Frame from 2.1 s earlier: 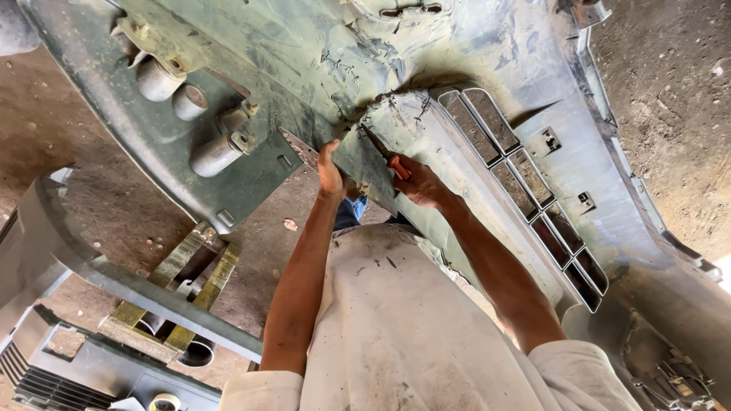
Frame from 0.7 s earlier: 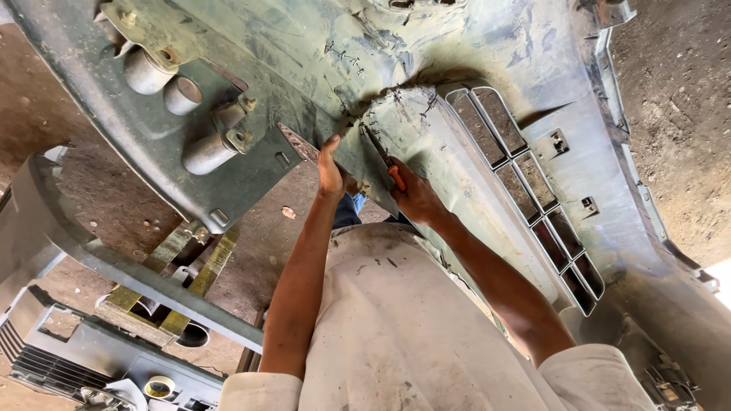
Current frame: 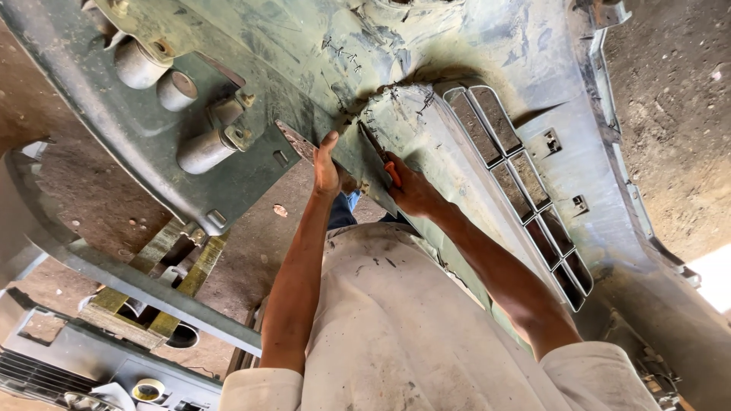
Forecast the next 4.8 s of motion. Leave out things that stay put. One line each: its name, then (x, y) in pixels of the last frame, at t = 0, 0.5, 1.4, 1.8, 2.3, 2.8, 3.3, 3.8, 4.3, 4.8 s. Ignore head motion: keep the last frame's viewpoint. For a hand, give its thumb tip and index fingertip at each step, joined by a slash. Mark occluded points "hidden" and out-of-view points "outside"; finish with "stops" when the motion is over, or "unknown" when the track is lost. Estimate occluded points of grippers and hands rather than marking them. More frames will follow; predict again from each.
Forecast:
right hand: (389, 182)/(385, 152) (391, 188)/(388, 152) (408, 176)/(395, 144) (395, 180)/(390, 147) (383, 180)/(388, 150) (402, 164)/(397, 160) (405, 163)/(395, 152) (398, 166)/(397, 149) (388, 167)/(398, 157) (382, 163)/(396, 163)

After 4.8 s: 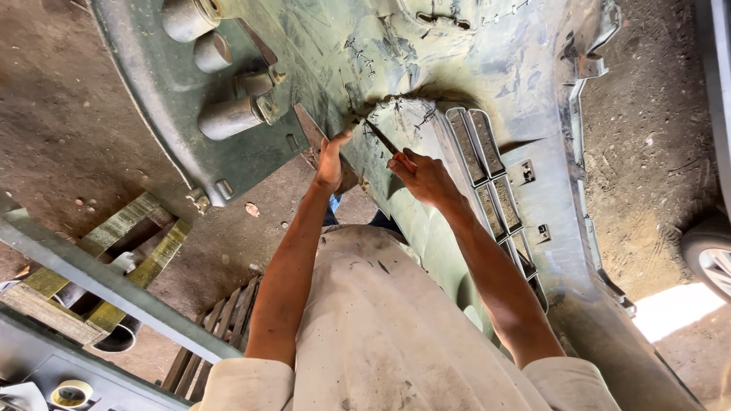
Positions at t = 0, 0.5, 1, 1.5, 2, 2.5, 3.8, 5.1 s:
red-handled long-nose pliers: (396, 154) (396, 155) (395, 159) (396, 157) (394, 155) (397, 139) (400, 143) (387, 168)
right hand: (392, 163)/(402, 166) (392, 162)/(402, 169) (392, 167)/(403, 169) (391, 166)/(400, 166) (389, 164)/(400, 170) (391, 149)/(410, 161) (399, 160)/(415, 162) (390, 197)/(396, 158)

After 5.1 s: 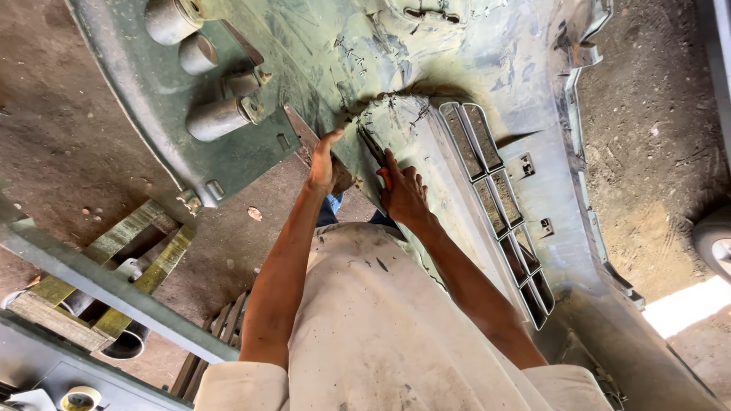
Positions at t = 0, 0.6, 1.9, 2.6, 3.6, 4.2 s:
red-handled long-nose pliers: (380, 162) (387, 166) (393, 154) (393, 137) stops
left hand: (335, 136)/(344, 130) (337, 135)/(344, 130) (335, 135)/(341, 138) (336, 136)/(331, 125) (331, 154)/(336, 147) unknown
right hand: (384, 192)/(389, 151) (388, 185)/(392, 164) (400, 169)/(398, 163) (418, 148)/(399, 144) (408, 146)/(402, 142) (413, 142)/(407, 144)

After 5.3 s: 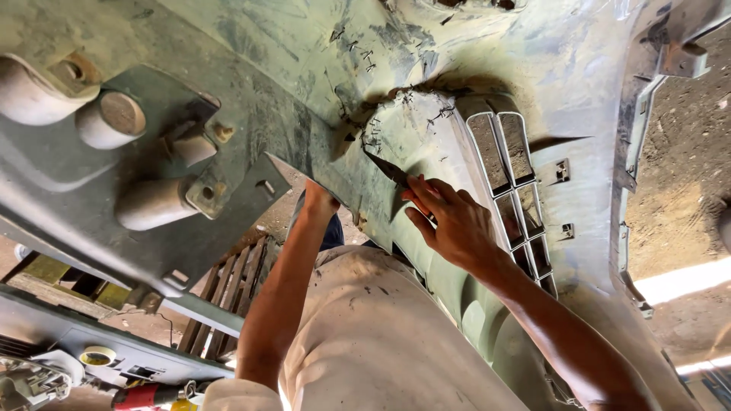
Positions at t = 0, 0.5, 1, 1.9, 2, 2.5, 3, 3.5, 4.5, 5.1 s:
red-handled long-nose pliers: (404, 183) (386, 185) (396, 167) (414, 175) (415, 172) (418, 178) (403, 200) (400, 203) (385, 213) (385, 224)
right hand: (414, 211)/(412, 177) (390, 203)/(394, 190) (401, 184)/(403, 176) (425, 196)/(419, 177) (425, 194)/(420, 174) (429, 205)/(422, 184) (411, 228)/(414, 192) (404, 232)/(408, 197) (395, 244)/(396, 207) (401, 256)/(386, 220)

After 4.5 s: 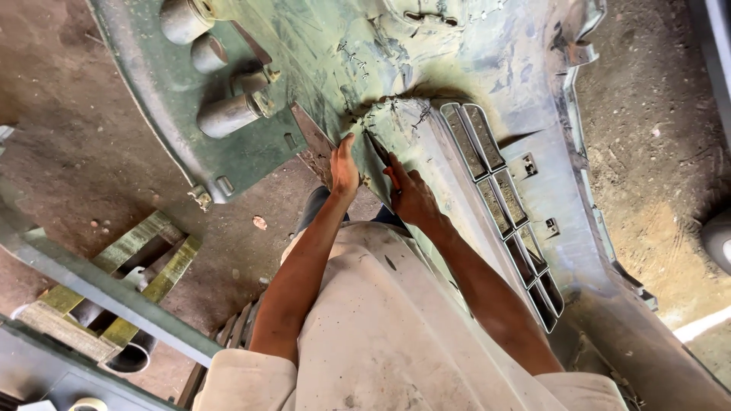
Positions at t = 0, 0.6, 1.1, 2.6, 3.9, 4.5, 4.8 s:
red-handled long-nose pliers: (385, 160) (385, 161) (404, 168) (400, 166) (400, 166) (412, 157) (410, 155)
left hand: (350, 143)/(353, 133) (352, 148)/(356, 133) (347, 152)/(353, 144) (332, 166)/(342, 159) (336, 165)/(344, 158) stops
right hand: (396, 189)/(393, 153) (402, 191)/(386, 157) (410, 188)/(404, 176) (406, 183)/(397, 165) (401, 195)/(405, 191) (416, 183)/(411, 169) (422, 179)/(420, 165)

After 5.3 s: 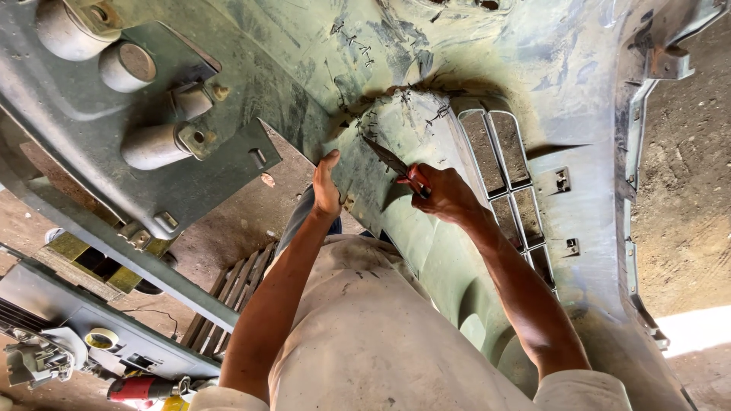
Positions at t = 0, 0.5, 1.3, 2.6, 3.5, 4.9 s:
red-handled long-nose pliers: (403, 171) (412, 153) (399, 151) (401, 153) (418, 176) (410, 166)
left hand: (326, 163)/(337, 154) (332, 166)/(338, 153) (332, 158)/(340, 151) (345, 169)/(345, 144) (326, 174)/(352, 159) (316, 154)/(343, 151)
right hand: (414, 197)/(415, 180) (431, 174)/(428, 152) (426, 171)/(416, 156) (425, 179)/(413, 157) (420, 195)/(426, 192) (416, 188)/(416, 157)

